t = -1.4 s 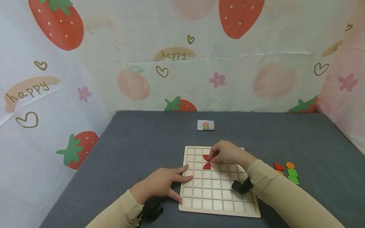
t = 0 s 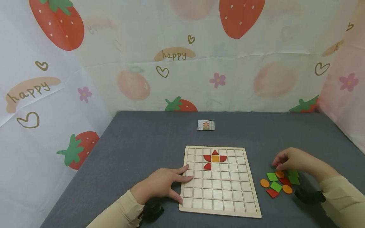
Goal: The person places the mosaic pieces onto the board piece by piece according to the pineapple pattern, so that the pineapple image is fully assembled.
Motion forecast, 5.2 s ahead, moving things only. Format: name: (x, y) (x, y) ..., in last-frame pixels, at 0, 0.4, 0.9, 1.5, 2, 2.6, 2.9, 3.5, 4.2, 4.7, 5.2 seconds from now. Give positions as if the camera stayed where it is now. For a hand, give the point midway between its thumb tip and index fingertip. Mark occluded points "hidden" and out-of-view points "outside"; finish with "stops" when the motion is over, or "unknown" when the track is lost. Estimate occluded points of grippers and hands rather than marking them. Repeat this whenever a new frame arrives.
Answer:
orange circle tile: (279, 174) (279, 174) (282, 174) (274, 168) (257, 157) (235, 157) (225, 160) (216, 166) stops
right hand: (266, 165) (268, 169) (271, 171) (264, 164) (247, 153) (229, 153) (220, 155) (212, 160) (212, 161) (215, 158) (229, 152)

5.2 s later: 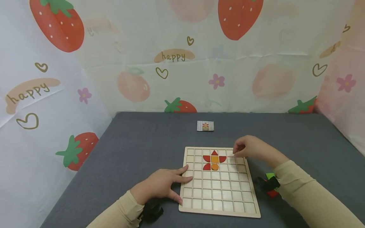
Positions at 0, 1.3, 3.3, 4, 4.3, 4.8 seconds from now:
red quarter-circle tile: hidden (277, 167) (224, 166) (216, 175) stops
right hand: (228, 153) (266, 163) (218, 160) (217, 164) (214, 164) (213, 171)

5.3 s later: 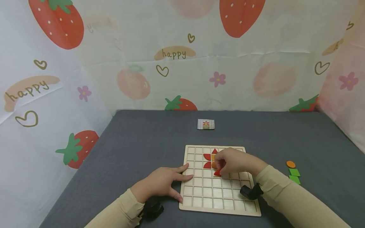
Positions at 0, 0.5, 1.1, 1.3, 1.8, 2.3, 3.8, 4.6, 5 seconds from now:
red quarter-circle tile: (217, 173) (225, 162) (225, 166) stops
right hand: (216, 167) (221, 158) (221, 161) (220, 162) (222, 161) (222, 160) (238, 154) (271, 159) (278, 160)

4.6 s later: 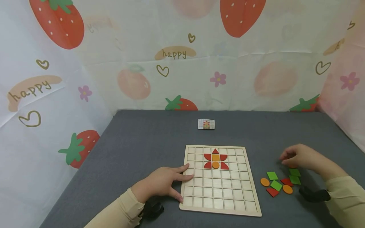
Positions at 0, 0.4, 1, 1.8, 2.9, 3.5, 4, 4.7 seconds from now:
orange circle tile: hidden (291, 164) (287, 161) (239, 156) (208, 173) stops
right hand: (271, 159) (278, 159) (275, 162) (231, 155) (204, 166) (203, 167) (210, 161) (244, 158)

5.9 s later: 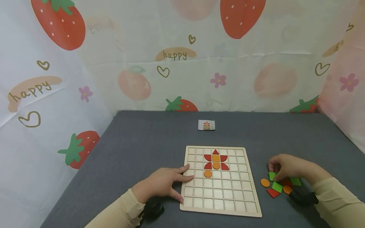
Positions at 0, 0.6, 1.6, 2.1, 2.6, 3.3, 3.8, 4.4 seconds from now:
green square tile: (273, 176) (267, 169) (229, 163) (218, 168) (217, 172) stops
right hand: (264, 173) (258, 164) (225, 158) (215, 163) (214, 166) (214, 167) (215, 168) (226, 160)

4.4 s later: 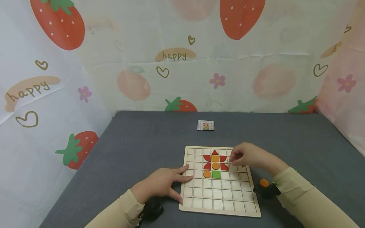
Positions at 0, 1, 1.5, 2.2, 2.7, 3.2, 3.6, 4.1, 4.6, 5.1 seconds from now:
orange circle tile: (264, 183) (264, 183) (265, 184) (266, 186) (252, 171) (236, 167) (227, 172) (226, 175) stops
right hand: (226, 161) (253, 174) (256, 179) (257, 180) (243, 168) (227, 164) (223, 166) (221, 169) (221, 169) (229, 163)

